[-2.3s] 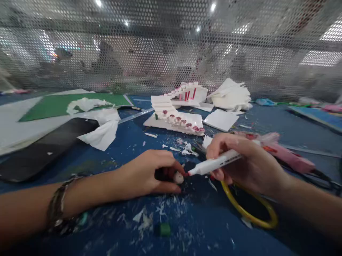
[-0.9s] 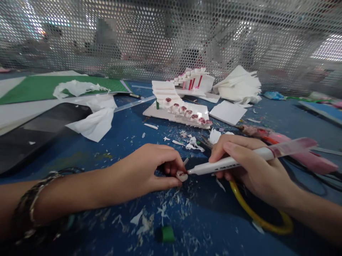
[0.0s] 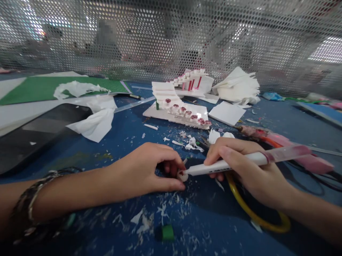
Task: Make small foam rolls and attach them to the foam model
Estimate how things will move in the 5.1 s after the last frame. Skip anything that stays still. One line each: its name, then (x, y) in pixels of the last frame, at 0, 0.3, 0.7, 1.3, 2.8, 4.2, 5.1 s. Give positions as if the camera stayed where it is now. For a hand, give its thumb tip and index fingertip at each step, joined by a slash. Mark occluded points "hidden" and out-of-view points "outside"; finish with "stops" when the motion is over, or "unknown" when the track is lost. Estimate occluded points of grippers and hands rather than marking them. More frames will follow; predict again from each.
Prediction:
left hand: (182, 185)/(183, 178) (179, 180)/(182, 180) (181, 180)/(181, 180) (181, 180)/(181, 179) stops
right hand: (213, 150)/(210, 173) (215, 147)/(215, 173) (216, 145)/(217, 172) (216, 144)/(216, 169) (215, 146)/(217, 172) (217, 145)/(217, 171) (217, 146)/(213, 170)

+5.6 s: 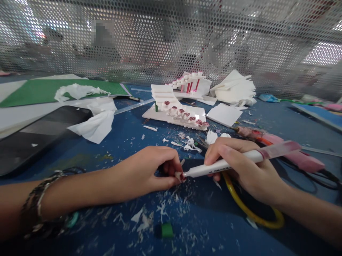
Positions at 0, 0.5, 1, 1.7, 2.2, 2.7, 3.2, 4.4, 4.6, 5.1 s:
white marker with pink cap: (242, 160) (243, 161) (245, 162) (246, 161) (248, 162) (246, 168) (244, 160) (244, 166) (247, 168) (249, 170)
left hand: (177, 179)/(177, 178) (177, 179)/(177, 179) (174, 179)/(177, 179) (175, 187)/(179, 176) (170, 176)/(182, 183) (168, 183)/(177, 185) (170, 184)/(176, 186) (165, 183)/(176, 186) stops
right hand: (213, 148)/(212, 172) (214, 147)/(214, 172) (215, 147)/(214, 174) (214, 148)/(214, 175) (217, 149)/(216, 176) (213, 155)/(212, 182) (214, 147)/(215, 176) (213, 155)/(211, 182) stops

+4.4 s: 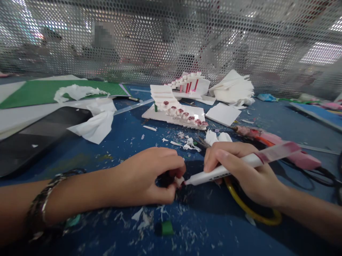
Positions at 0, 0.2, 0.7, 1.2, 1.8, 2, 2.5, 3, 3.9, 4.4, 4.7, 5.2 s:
white marker with pink cap: (242, 164) (245, 166) (247, 168) (242, 169) (242, 167) (244, 168) (244, 169) (244, 170) (244, 164) (247, 162) (241, 162) (244, 162)
small white foam roll with red-colored end: (180, 182) (179, 182) (179, 182) (179, 182) (179, 181) (179, 181) (179, 181) (179, 181) (179, 178) (174, 175) stops
left hand: (165, 182)/(176, 185) (167, 182)/(175, 183) (166, 183)/(175, 183) (168, 184)/(175, 185) (167, 182)/(174, 184) (167, 182)/(174, 184) (167, 183)/(175, 183) (167, 182)/(174, 184) (168, 179)/(175, 179) (174, 182)/(174, 177) (177, 182)/(175, 176) (177, 180)/(176, 177)
right hand: (211, 154)/(210, 181) (212, 154)/(211, 181) (211, 156)/(212, 182) (209, 161)/(210, 184) (209, 159)/(211, 184) (211, 157)/(209, 182) (210, 161)/(208, 185) (210, 161)/(209, 185) (212, 151)/(211, 176) (217, 147)/(210, 170) (211, 150)/(207, 173) (213, 151)/(212, 175)

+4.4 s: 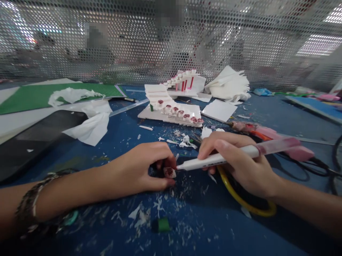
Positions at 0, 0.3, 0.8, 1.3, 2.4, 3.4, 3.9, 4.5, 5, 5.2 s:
white marker with pink cap: (238, 155) (232, 156) (236, 156) (236, 155) (238, 156) (249, 174) (243, 166) (240, 163) (241, 163) (248, 164)
left hand: (171, 180)/(170, 175) (173, 179)/(171, 173) (173, 177)/(172, 174) (173, 177)/(171, 175) (173, 171)/(175, 159) (174, 171)/(176, 156) (174, 171)/(171, 167) (174, 172)/(170, 166) (176, 171)/(165, 166) (174, 170)/(163, 166)
right hand: (209, 142)/(204, 166) (203, 146)/(201, 169) (206, 146)/(205, 170) (206, 146)/(203, 168) (207, 144)/(203, 165) (210, 161)/(206, 177) (208, 153)/(202, 171) (207, 151)/(202, 170) (208, 151)/(205, 169) (210, 153)/(208, 171)

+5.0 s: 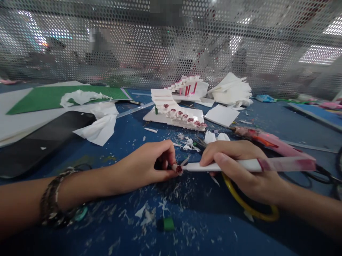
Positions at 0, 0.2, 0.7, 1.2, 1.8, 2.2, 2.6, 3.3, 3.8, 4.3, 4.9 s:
white marker with pink cap: (245, 166) (252, 167) (250, 167) (250, 165) (257, 136) (254, 139) (253, 140) (256, 158) (259, 157) (257, 155) (261, 157)
small white foam roll with red-colored end: (177, 169) (178, 169) (177, 169) (176, 173) (179, 167) (175, 162) (177, 158) stops
left hand: (180, 172)/(170, 168) (179, 172)/(168, 167) (177, 173)/(170, 168) (172, 172)/(185, 168) (175, 171)/(183, 171) (180, 163)/(175, 160) (178, 163)/(177, 159) (172, 163)/(186, 158) (174, 160)/(185, 155) (174, 159)/(185, 159) (175, 159)/(186, 160)
right hand: (213, 154)/(209, 171) (215, 155)/(213, 173) (212, 156)/(210, 174) (214, 154)/(211, 174) (232, 123)/(227, 145) (231, 125)/(227, 149) (224, 127)/(217, 143) (222, 146)/(210, 162) (225, 145)/(214, 160) (223, 143)/(213, 160) (224, 146)/(213, 163)

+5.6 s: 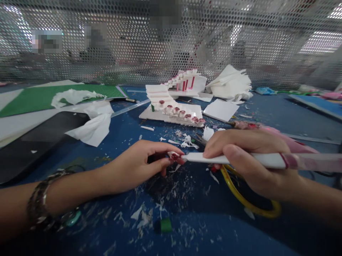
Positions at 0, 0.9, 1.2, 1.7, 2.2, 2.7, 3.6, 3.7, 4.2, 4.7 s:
white marker with pink cap: (262, 160) (261, 163) (261, 165) (262, 167) (261, 168) (261, 171) (262, 170) (264, 170) (267, 161) (221, 165)
small white foam roll with red-colored end: (174, 156) (173, 157) (174, 157) (174, 158) (174, 158) (174, 158) (175, 159) (175, 159) (175, 161) (172, 165)
left hand: (173, 160)/(184, 159) (171, 161)/(184, 161) (170, 160)/(184, 160) (168, 161)/(185, 161) (167, 161)/(183, 161) (171, 161)/(185, 160) (173, 163)/(184, 163) (174, 163)/(185, 162) (178, 168)/(178, 166) (178, 174)/(174, 165)
right hand: (218, 149)/(208, 164) (220, 151)/(209, 164) (219, 153)/(210, 167) (219, 155)/(213, 168) (218, 156)/(213, 169) (218, 158)/(206, 165) (218, 161)/(209, 172) (219, 161)/(209, 172) (222, 151)/(211, 167) (204, 154)/(197, 160)

